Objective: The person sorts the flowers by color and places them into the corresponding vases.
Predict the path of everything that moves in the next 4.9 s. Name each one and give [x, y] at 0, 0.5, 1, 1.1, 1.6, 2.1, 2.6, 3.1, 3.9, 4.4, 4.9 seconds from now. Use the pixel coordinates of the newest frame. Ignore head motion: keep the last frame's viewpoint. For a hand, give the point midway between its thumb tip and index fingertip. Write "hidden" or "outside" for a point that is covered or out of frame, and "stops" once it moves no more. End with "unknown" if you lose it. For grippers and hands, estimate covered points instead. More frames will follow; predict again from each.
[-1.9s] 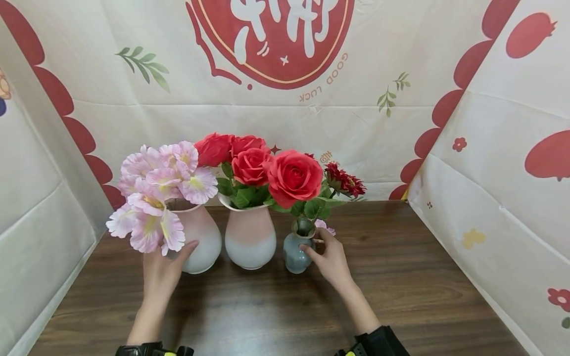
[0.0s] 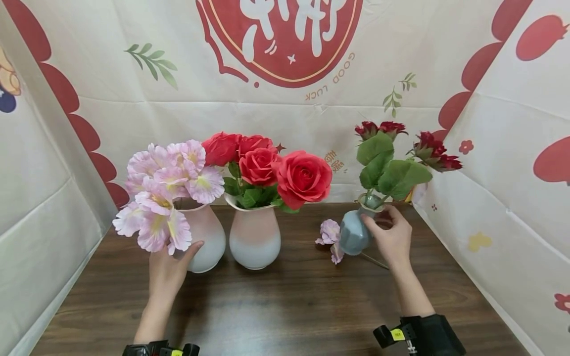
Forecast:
small blue vase with dark red flowers: [356, 230] [368, 225] [367, 229] [366, 230] [364, 235] stops
pink iris flower stem: [330, 237] [330, 237] [330, 237] [330, 237] [330, 237] [330, 237] [333, 236] [329, 227] [343, 242] [264, 195] [206, 160]
right hand: [378, 214] [391, 209] [388, 216] [387, 217] [384, 221] [384, 237] [377, 267] [365, 259] [337, 257] unknown

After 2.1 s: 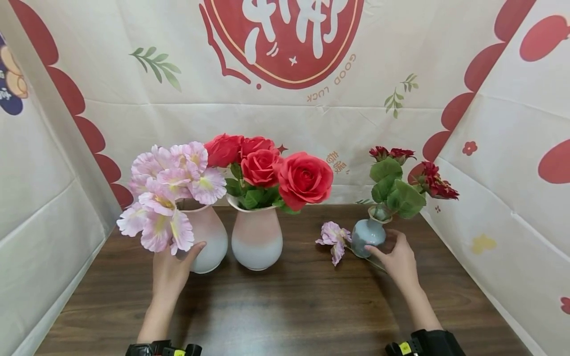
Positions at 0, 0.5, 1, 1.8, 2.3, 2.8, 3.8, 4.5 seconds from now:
pink iris flower stem: [334, 239] [335, 237] [330, 228] [344, 243] [269, 198] [209, 161] [196, 180] [210, 200]
right hand: [386, 239] [379, 268] [367, 260] [338, 258] unknown

